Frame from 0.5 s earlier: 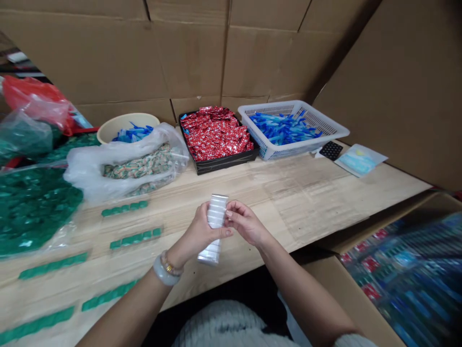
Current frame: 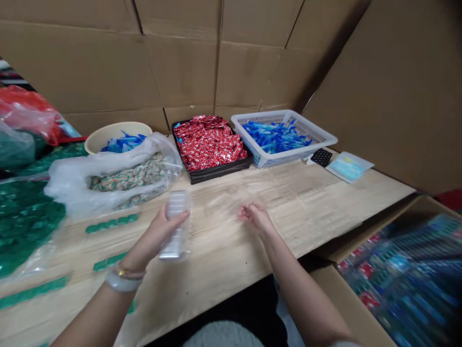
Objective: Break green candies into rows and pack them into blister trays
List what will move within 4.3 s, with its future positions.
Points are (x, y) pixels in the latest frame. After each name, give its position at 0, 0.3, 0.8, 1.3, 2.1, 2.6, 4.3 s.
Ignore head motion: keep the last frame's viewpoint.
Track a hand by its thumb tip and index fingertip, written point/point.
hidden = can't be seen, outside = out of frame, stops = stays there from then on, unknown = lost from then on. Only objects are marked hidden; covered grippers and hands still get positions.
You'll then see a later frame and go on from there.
stack of clear blister trays: (175, 225) (193, 239) (204, 251) (212, 262) (227, 284) (212, 280) (138, 242)
clear blister tray: (232, 203) (230, 191) stops
clear blister tray: hidden hidden hidden hidden hidden (266, 259) (260, 247)
left hand: (194, 210)/(187, 201) (215, 228)/(205, 213) unknown
right hand: (241, 201)/(243, 204) (232, 209)/(236, 208) (217, 232)/(222, 231) (263, 232)/(266, 235) (239, 273)/(243, 279) (287, 273)/(287, 277) (209, 220)/(212, 218)

